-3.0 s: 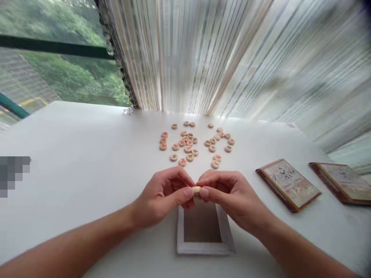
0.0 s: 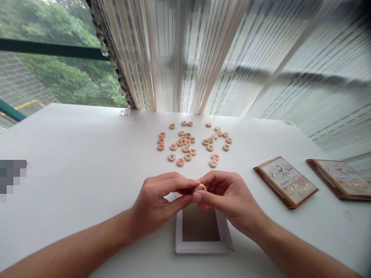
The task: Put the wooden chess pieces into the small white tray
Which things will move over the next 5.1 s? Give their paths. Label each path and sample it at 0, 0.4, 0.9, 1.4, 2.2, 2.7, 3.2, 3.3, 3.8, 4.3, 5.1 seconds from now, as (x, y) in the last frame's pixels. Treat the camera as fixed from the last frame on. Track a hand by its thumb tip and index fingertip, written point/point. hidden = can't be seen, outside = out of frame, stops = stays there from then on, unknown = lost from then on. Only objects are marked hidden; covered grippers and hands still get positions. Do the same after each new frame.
round wooden chess piece with black character: (200, 189) (197, 191) (196, 187) (194, 182) (195, 184) (197, 189) (197, 194) (197, 192) (198, 191) (197, 193) (196, 189)
left hand: (197, 198)/(204, 188) (198, 201)/(202, 187) (195, 197)/(199, 184) (190, 189)/(193, 176) (195, 192)/(200, 185) (199, 200)/(202, 185) (200, 202)/(203, 191) (199, 202)/(202, 186) (198, 199)/(201, 186) (199, 201)/(203, 187) (191, 191)/(197, 191)
right hand: (190, 207)/(196, 192) (193, 198)/(192, 193) (193, 201)/(186, 182) (197, 191)/(195, 175) (194, 187)/(192, 195) (189, 199)/(194, 197) (192, 190)/(201, 206) (195, 187)/(199, 204) (188, 208)/(197, 201) (192, 197)/(202, 210) (195, 195)/(190, 191)

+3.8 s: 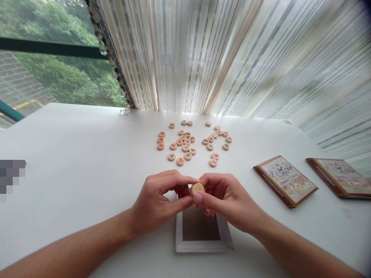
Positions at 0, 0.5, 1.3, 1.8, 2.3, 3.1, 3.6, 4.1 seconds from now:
round wooden chess piece with black character: (198, 190) (197, 193) (196, 188) (199, 195) (188, 199) (185, 197) stops
left hand: (198, 198)/(201, 186) (199, 200)/(203, 186) (191, 190)/(197, 191) (186, 193)/(198, 196) (171, 172)/(183, 171) (172, 172)/(184, 172) (173, 172)/(184, 172) (158, 150)/(164, 148)
right hand: (188, 207)/(197, 201) (192, 196)/(202, 209) (195, 194)/(190, 190) (202, 200)/(198, 196) (192, 202)/(186, 197) (188, 200)/(181, 194) (188, 202)/(182, 195) (190, 197)/(184, 190)

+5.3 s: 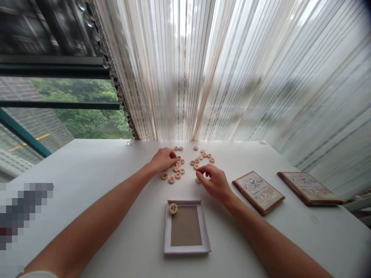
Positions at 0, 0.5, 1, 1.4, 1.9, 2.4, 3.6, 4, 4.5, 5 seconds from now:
round wooden chess piece with red character: hidden (175, 155) (186, 181) (184, 184) (182, 185) (183, 186) (184, 184) (186, 187) stops
left hand: (178, 161)/(176, 157) (179, 159)/(178, 154) (190, 191)/(188, 181) (188, 187)/(184, 177) (184, 190)/(185, 183) (182, 186)/(186, 181) (185, 187)/(186, 179) (185, 192)/(190, 182) (186, 192)/(189, 182) (185, 195)/(191, 183)
right hand: (198, 173)/(196, 174) (198, 173)/(197, 175) (187, 182)/(186, 178) (183, 187)/(184, 183) (183, 187)/(183, 184) (181, 191)/(184, 186) (184, 183)/(183, 180) (181, 191)/(183, 187) (182, 184)/(183, 189) (179, 193)/(184, 192)

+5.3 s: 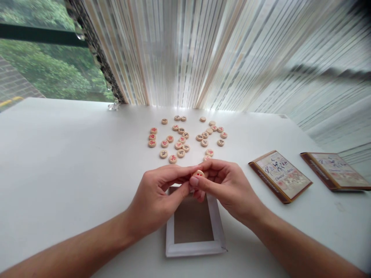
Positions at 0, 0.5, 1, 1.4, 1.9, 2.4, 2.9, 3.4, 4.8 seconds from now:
round wooden chess piece with red character: (198, 177) (194, 173) (192, 171) (192, 172) (192, 169) (192, 168) (192, 169) (192, 168) (192, 174)
left hand: (196, 184)/(208, 168) (195, 180)/(198, 165) (192, 174)/(192, 161) (192, 173)/(188, 164) (195, 178)/(193, 164) (195, 178)/(194, 163) (193, 176)/(191, 165) (194, 177)/(193, 166) (183, 181)/(198, 182)
right hand: (187, 191)/(192, 178) (194, 185)/(184, 170) (192, 178)/(189, 166) (191, 181)/(190, 167) (192, 181)/(190, 164) (192, 182)/(190, 163) (191, 181)/(193, 165) (192, 180)/(192, 164) (200, 185)/(190, 181)

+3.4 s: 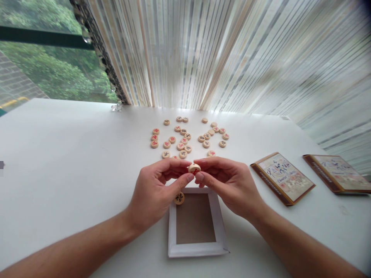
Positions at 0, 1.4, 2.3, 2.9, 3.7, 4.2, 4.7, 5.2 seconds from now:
round wooden chess piece with red character: (194, 168) (194, 175) (194, 173) (195, 175) (197, 180) (197, 185) (196, 176) (196, 182)
left hand: (196, 177)/(195, 167) (185, 182)/(200, 182) (199, 182)/(197, 168) (198, 186)/(197, 167) (197, 192)/(204, 176) (197, 193)/(202, 181) (197, 183)/(199, 175) (188, 181)/(195, 183)
right hand: (194, 180)/(194, 165) (202, 185)/(192, 181) (196, 175)/(189, 171) (197, 175)/(194, 188) (191, 194)/(197, 192) (190, 185)/(199, 195) (195, 178)/(196, 185) (191, 193)/(191, 181)

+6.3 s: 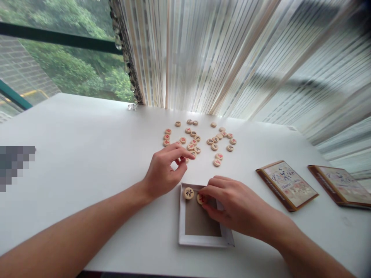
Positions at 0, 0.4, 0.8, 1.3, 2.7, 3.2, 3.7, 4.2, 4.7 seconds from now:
round wooden chess piece: (188, 130) (188, 130) (188, 130) (188, 130) hidden (202, 159) (200, 174) (201, 179) (201, 173)
left hand: (182, 160)/(194, 161) (182, 161)/(195, 162) (182, 161)/(195, 162) (177, 152)/(187, 152) unknown
right hand: (205, 200)/(202, 204) (201, 196)/(198, 197) (200, 196)/(197, 196) (202, 195)/(199, 194) unknown

